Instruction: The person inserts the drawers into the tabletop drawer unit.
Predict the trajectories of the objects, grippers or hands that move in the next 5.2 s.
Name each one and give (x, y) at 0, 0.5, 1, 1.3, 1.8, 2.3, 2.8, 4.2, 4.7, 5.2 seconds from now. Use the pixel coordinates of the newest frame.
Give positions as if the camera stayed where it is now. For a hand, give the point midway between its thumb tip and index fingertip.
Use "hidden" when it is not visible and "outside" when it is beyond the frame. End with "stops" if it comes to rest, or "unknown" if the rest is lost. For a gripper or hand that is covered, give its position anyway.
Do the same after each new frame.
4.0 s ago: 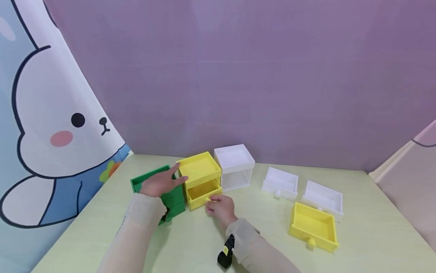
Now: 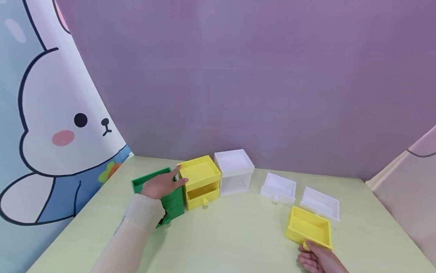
yellow drawer with knob: hidden hidden (294, 229) (281, 225) (252, 216) (242, 213) (220, 211) (212, 200) stops

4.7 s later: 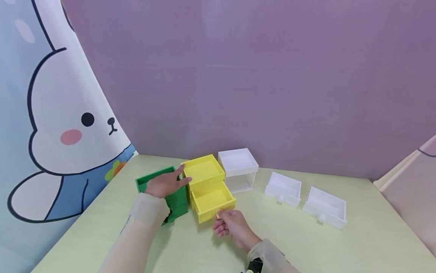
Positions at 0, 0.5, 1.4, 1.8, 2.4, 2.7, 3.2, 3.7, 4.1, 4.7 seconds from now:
yellow drawer with knob: (213, 200) (213, 200) (213, 198) (213, 197) (217, 192) stops
right hand: (213, 217) (213, 216) (212, 216) (213, 212) (220, 203) (219, 205) (220, 203) (218, 206) stops

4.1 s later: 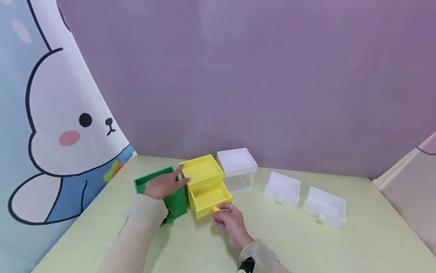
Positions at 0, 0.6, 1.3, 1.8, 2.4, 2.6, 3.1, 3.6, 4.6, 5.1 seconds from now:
yellow drawer with knob: (211, 198) (209, 196) (210, 195) (209, 194) (207, 192) (207, 192) (207, 192) (205, 193) (207, 189) (207, 189)
left hand: (185, 174) (184, 173) (186, 174) (186, 173) (184, 174) (184, 173) (185, 174) (184, 174) (192, 168) (216, 155)
right hand: (213, 212) (211, 210) (211, 206) (210, 203) (207, 200) (207, 198) (206, 196) (205, 194) (257, 198) (281, 198)

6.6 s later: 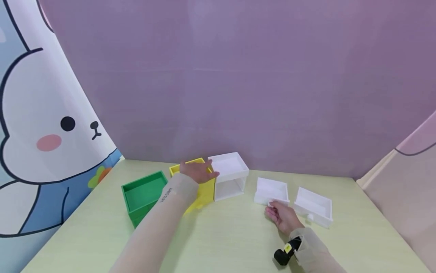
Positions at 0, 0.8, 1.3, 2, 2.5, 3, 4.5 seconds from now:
white drawer with knob: (272, 192) (256, 206) (243, 212) (240, 208) (238, 206) (237, 204) (235, 201)
right hand: (267, 204) (259, 221) (247, 228) (244, 223) (242, 221) (241, 218) (239, 214)

